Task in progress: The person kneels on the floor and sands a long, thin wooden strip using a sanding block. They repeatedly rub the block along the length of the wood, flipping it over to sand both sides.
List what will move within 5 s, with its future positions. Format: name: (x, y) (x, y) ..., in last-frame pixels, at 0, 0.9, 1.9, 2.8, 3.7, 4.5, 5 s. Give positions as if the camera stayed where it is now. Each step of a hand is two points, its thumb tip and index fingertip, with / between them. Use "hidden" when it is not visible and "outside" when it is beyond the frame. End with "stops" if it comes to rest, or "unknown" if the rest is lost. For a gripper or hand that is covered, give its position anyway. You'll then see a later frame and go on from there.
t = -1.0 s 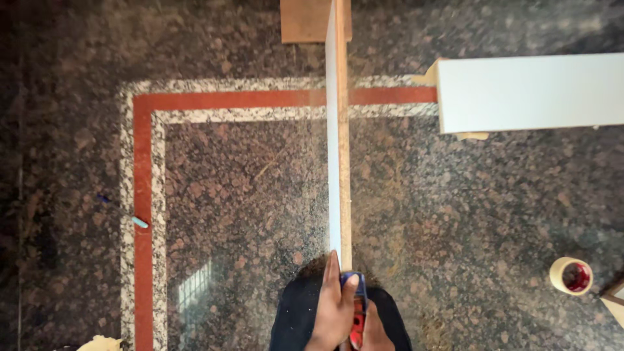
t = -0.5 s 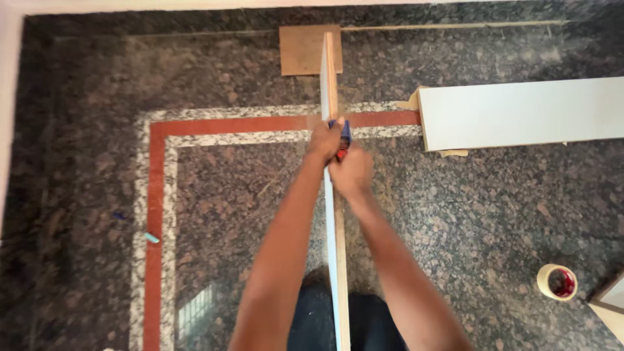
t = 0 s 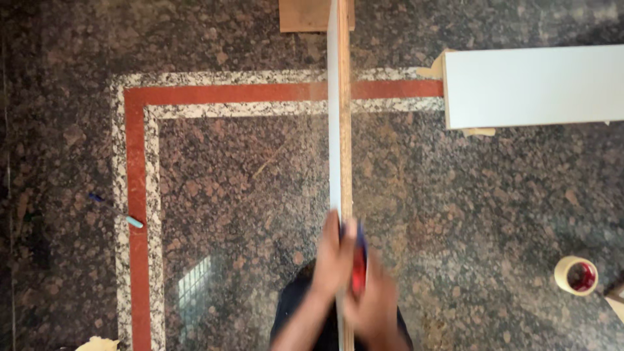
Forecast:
blue and red hand plane: (358, 258) (358, 271) (355, 171) (357, 227) (350, 306) (349, 319) (345, 174)
left hand: (352, 222)/(340, 217) (356, 231)/(336, 218) (351, 136)/(347, 142) (355, 187)/(340, 186) (343, 268)/(333, 249) (342, 279)/(332, 259) (343, 155)/(343, 165)
right hand: (343, 270)/(360, 245) (345, 281)/(364, 249) (341, 182)/(353, 176) (345, 233)/(353, 221) (339, 314)/(357, 286) (338, 328)/(355, 296) (334, 197)/(343, 200)

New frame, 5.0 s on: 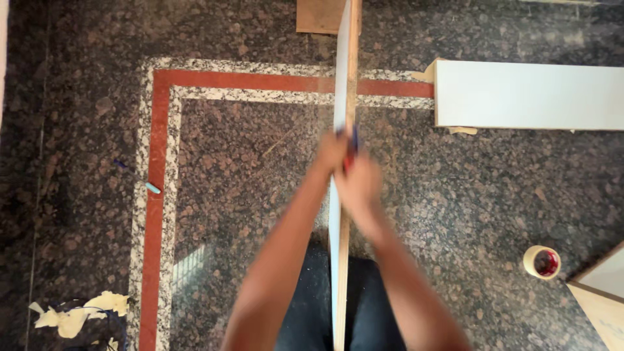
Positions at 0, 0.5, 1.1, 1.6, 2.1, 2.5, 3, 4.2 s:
blue and red hand plane: (349, 153) (350, 193) (342, 296) (347, 139) (345, 250) (345, 144) (347, 214) (353, 111)
left hand: (348, 139)/(347, 149) (344, 171)/(342, 170) (339, 262)/(331, 247) (347, 120)/(348, 135) (340, 216)/(334, 204) (346, 124)/(344, 139) (342, 185)/(336, 175) (356, 82)/(350, 95)
right hand: (340, 168)/(347, 172) (339, 198)/(348, 185) (333, 300)/(352, 276) (338, 154)/(349, 155) (334, 257)/(349, 233) (335, 158)/(347, 157) (337, 223)/(349, 207) (344, 116)/(355, 118)

